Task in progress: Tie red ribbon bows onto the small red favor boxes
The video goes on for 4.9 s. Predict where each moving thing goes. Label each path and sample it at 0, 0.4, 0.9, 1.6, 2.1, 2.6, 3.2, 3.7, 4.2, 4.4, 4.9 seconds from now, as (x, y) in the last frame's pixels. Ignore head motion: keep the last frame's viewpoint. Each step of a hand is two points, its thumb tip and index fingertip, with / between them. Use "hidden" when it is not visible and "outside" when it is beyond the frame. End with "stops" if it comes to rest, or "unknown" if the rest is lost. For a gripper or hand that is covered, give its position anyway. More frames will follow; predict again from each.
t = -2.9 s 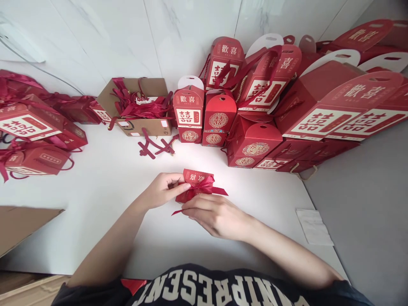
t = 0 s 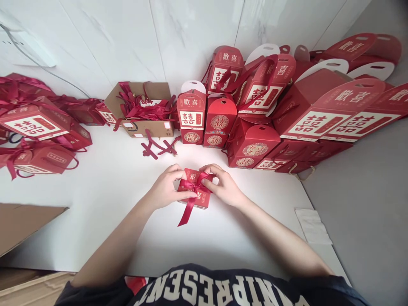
red favor box with ribbon bow: (196, 188) (196, 189) (192, 188) (194, 186) (194, 187) (196, 186) (197, 186) (197, 187) (196, 187) (196, 187) (199, 197)
left hand: (196, 194)/(183, 188) (196, 196)/(190, 190) (191, 189)/(187, 179) (186, 207)/(181, 213) (182, 208)/(174, 214) (190, 185)/(187, 184) (196, 192)/(184, 187) (195, 191)/(182, 188) (196, 191)/(183, 187) (195, 190)/(180, 186) (193, 184)/(186, 190)
right hand: (203, 180)/(204, 180) (209, 179)/(207, 180) (210, 178)/(204, 175) (212, 175)/(208, 174) (212, 175)/(208, 175) (211, 176)/(207, 175) (212, 178)/(207, 174) (211, 179)/(205, 175) (211, 178)/(205, 178) (211, 178)/(205, 178) (213, 187)/(205, 177)

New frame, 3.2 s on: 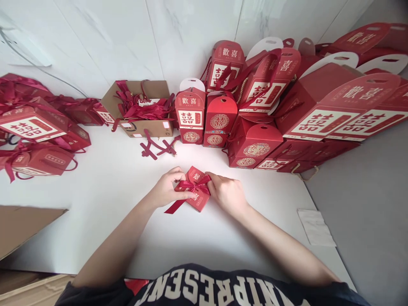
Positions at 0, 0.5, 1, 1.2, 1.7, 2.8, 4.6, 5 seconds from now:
red favor box with ribbon bow: (196, 188) (196, 189) (195, 189) (196, 189) (198, 199) (196, 200) outside outside
left hand: (196, 194)/(183, 189) (195, 193)/(182, 189) (196, 193)/(182, 189) (195, 192)/(180, 188) (192, 186)/(186, 192) (177, 172)/(176, 172) (94, 147)/(27, 145) (154, 158)/(143, 146)
right hand: (212, 180)/(207, 175) (212, 180)/(206, 176) (212, 179)/(205, 179) (211, 179)/(206, 179) (213, 189)/(205, 179) (221, 203)/(223, 199) (222, 207)/(224, 212) (222, 203)/(223, 208)

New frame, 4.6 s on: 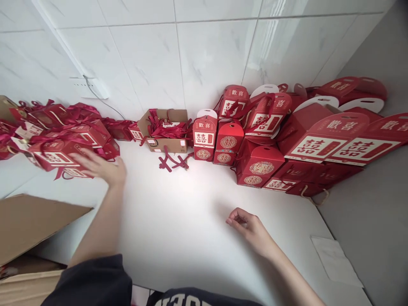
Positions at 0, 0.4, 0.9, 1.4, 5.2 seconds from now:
red favor box with ribbon bow: (61, 155) (76, 160) stops
left hand: (129, 156)/(89, 150) (171, 169)/(163, 159) (176, 170)/(167, 156) (172, 162)/(166, 154) (184, 169)/(178, 168)
right hand: (230, 219)/(232, 225) (230, 215)/(232, 222) (228, 216)/(230, 222) (229, 214)/(231, 222) (233, 288)/(212, 265)

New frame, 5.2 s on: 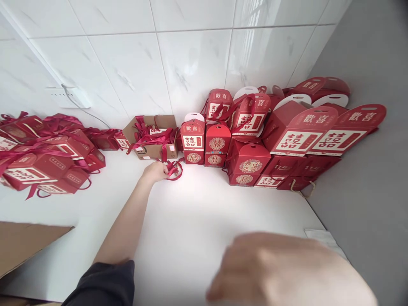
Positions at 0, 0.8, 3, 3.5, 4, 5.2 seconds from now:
red favor box with cord handles: (292, 129) (292, 129) (292, 129) (294, 129) hidden (210, 199)
long red satin ribbon: (167, 166) (215, 190) (252, 191) (256, 193) hidden (243, 230)
left hand: (174, 175)/(168, 175) (213, 200)/(213, 200) (176, 192)/(176, 185) (177, 191)/(176, 184) (179, 193)/(178, 187) (209, 223)/(211, 214)
right hand: (228, 300)/(205, 276) (235, 155)/(240, 170) (335, 134)/(337, 124) (320, 123)/(321, 111) unknown

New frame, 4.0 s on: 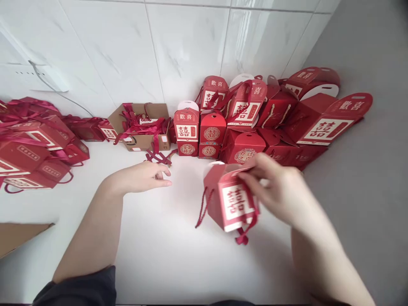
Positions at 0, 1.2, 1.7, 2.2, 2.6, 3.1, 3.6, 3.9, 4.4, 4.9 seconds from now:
long red satin ribbon: hidden (239, 217) (240, 216) (241, 216) (241, 218) (242, 220) (241, 214) (227, 179) (241, 207) (246, 204)
left hand: (172, 183)/(171, 178) (203, 212)/(205, 204) (205, 192)/(201, 202) (202, 199)/(208, 199) (203, 203)/(205, 190) (200, 202)/(201, 186) (199, 199)/(209, 181) (187, 195)/(196, 180) (195, 184)/(203, 169) (194, 189)/(193, 189)

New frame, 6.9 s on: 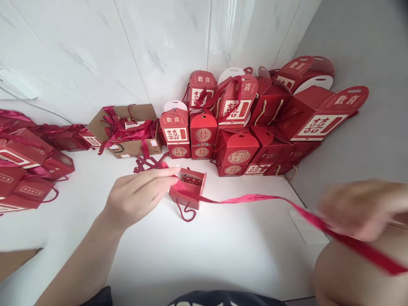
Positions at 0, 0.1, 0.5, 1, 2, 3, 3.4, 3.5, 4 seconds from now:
long red satin ribbon: (261, 197) (246, 212) (220, 227) (228, 220) (230, 227) (226, 217) (214, 210) stops
left hand: (168, 185)/(176, 183) (180, 183)/(185, 183) (190, 177)/(193, 168) (201, 187)/(196, 188) (201, 184)/(190, 192) (188, 173)/(187, 179) (173, 174)/(173, 169) stops

